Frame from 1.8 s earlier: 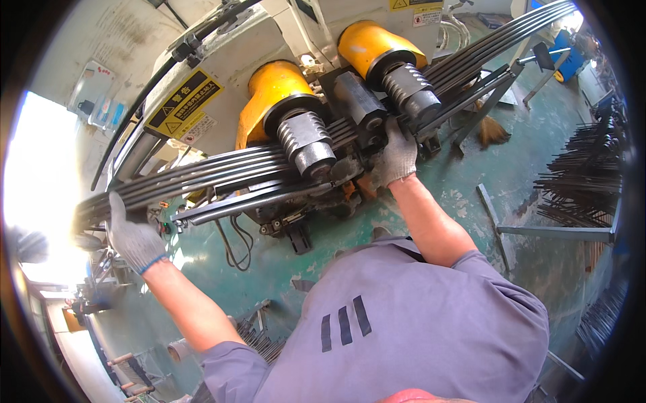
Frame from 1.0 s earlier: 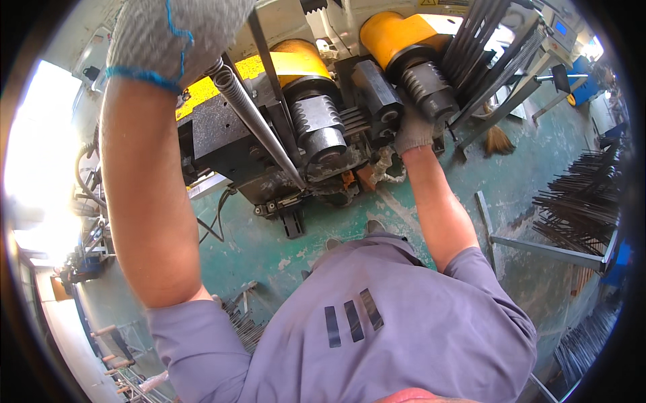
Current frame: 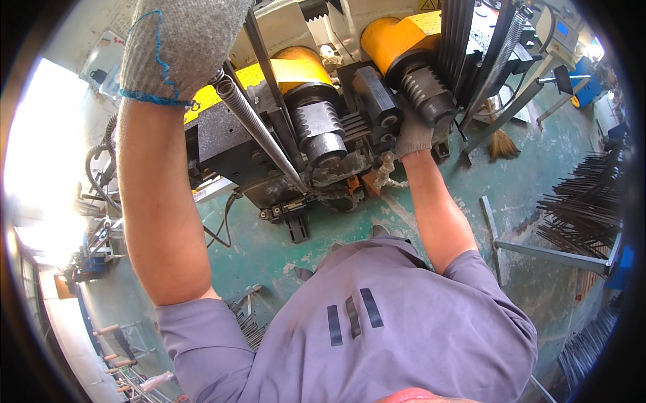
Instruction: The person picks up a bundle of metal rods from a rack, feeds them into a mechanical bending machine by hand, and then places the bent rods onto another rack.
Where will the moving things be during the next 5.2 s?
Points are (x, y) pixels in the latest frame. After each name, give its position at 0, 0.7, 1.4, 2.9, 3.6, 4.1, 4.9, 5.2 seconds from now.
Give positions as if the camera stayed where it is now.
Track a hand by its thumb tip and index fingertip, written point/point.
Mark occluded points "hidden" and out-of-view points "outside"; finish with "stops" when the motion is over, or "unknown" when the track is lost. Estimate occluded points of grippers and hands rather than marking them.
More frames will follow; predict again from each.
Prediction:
bundle of metal rods: (355, 126) (355, 127) (360, 133) (353, 333) outside hidden hidden hidden
left hand: outside outside (213, 4)/(221, 7) outside outside unknown
right hand: (400, 95)/(405, 89) (399, 100)/(401, 91) (393, 106)/(394, 101) (350, 210)/(351, 208) outside unknown

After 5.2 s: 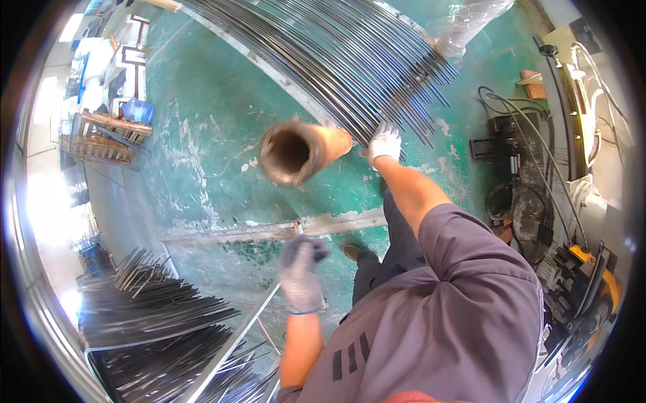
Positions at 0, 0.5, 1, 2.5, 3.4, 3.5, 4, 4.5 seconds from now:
bundle of metal rods: hidden (293, 77) (306, 85) (536, 252) (572, 262) (573, 259) (571, 255) (566, 253)
left hand: (306, 245)/(307, 236) (325, 205)/(325, 200) (371, 203)/(370, 201) (600, 256)/(599, 251) (617, 139)/(615, 148) (614, 144)/(613, 154) (614, 165)/(612, 175) (609, 210)/(606, 210)
right hand: (363, 152)/(384, 126) (370, 151)/(373, 148) (371, 136)/(387, 139) (531, 325)/(532, 322) (572, 317)/(570, 313) (569, 310)/(569, 307) (566, 304)/(563, 300) (566, 322)/(564, 308)

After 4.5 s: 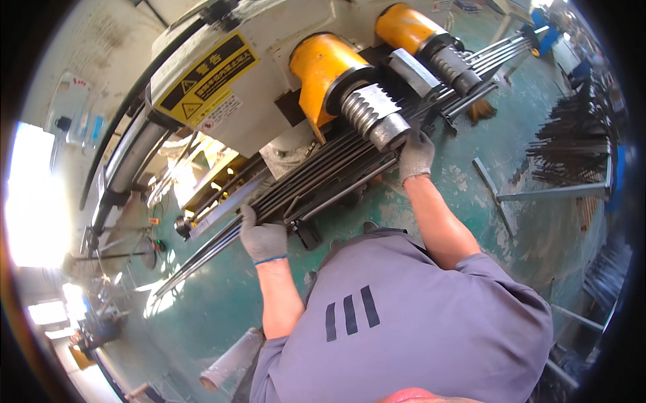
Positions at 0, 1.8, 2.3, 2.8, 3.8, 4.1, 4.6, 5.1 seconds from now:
bundle of metal rods: (341, 155) (271, 204) (274, 197) (274, 197) (274, 197) (274, 197) (391, 106) (391, 106)
left hand: (251, 208)/(256, 200) (154, 289)/(161, 277) (189, 294)/(192, 285) (280, 239)/(288, 238) (296, 284)/(301, 281) (252, 278)/(261, 267) (97, 241)/(116, 188) outside
right hand: (416, 121)/(401, 132) (430, 232)/(428, 242) (415, 204)/(413, 199) (362, 171)/(359, 170) (420, 199)/(423, 203) (418, 197)/(419, 198) (431, 117)/(427, 110) (425, 84)/(420, 77)

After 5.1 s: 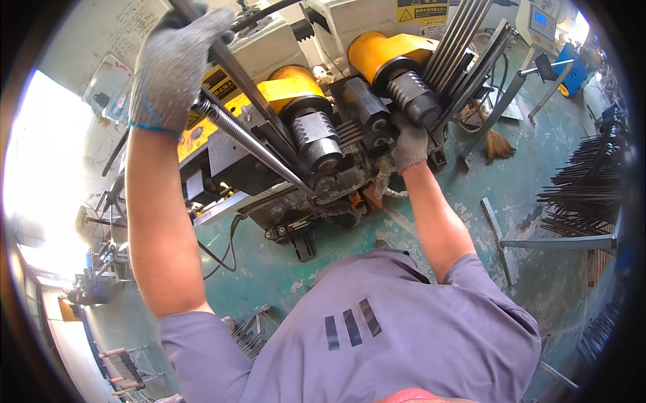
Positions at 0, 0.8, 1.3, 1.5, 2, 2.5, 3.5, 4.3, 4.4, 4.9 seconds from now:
bundle of metal rods: (349, 133) (348, 134) (347, 133) (347, 132) (348, 137) (348, 138) (355, 144) (322, 366) (317, 385) outside
left hand: (237, 29)/(226, 23) outside outside outside outside/(234, 3) (245, 7)/(245, 13) (223, 30)/(224, 39) outside outside unknown
right hand: (398, 113)/(397, 106) (385, 106)/(386, 102) (385, 106)/(389, 100) (385, 104)/(388, 99) (385, 115)/(384, 109) (384, 119)/(380, 110) (388, 136)/(379, 122) (268, 344)/(262, 335) (262, 375)/(256, 368) unknown

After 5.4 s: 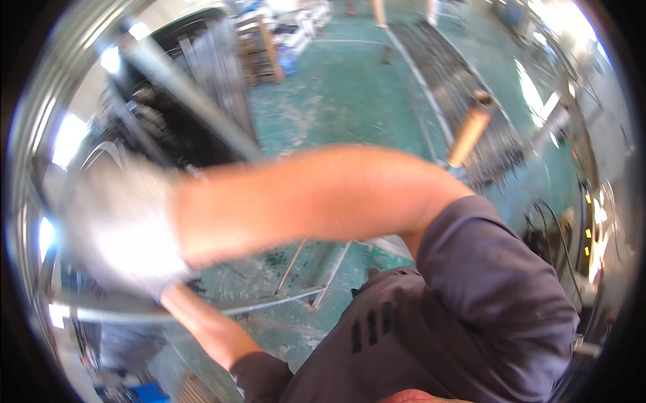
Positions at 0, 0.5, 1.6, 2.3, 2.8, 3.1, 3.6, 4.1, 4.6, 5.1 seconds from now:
bundle of metal rods: hidden hidden (427, 131) (463, 237) (487, 265) (533, 270) (562, 309) (559, 321) (560, 318) (565, 312)
left hand: (127, 252)/(132, 233) (375, 189)/(375, 188) (469, 162)/(466, 161) (498, 179)/(499, 188) (559, 169)/(560, 169) (598, 227)/(600, 227) (612, 194)/(611, 201) (606, 242)/(605, 249) (607, 227)/(606, 235) (608, 225)/(607, 232)
right hand: (112, 252)/(108, 231) (462, 199)/(465, 192) (461, 176)/(464, 180) (506, 302)/(509, 310) (490, 402)/outside (536, 350)/(536, 352) (565, 369)/(563, 367) (565, 351)/(563, 355) (572, 359)/(568, 350) (544, 361)/(542, 356)

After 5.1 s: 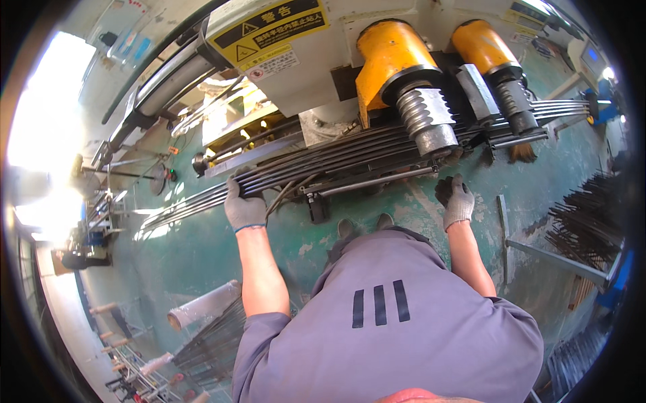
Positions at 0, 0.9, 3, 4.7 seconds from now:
bundle of metal rods: (368, 149) (340, 149) (388, 183) (421, 122)
left hand: (227, 181)/(235, 171) (167, 221)/(172, 209) (295, 218)/(290, 212) (173, 143)/(190, 126)
right hand: (458, 174)/(449, 178) (454, 213)/(451, 216) (437, 200)/(437, 203) (481, 125)/(472, 117)

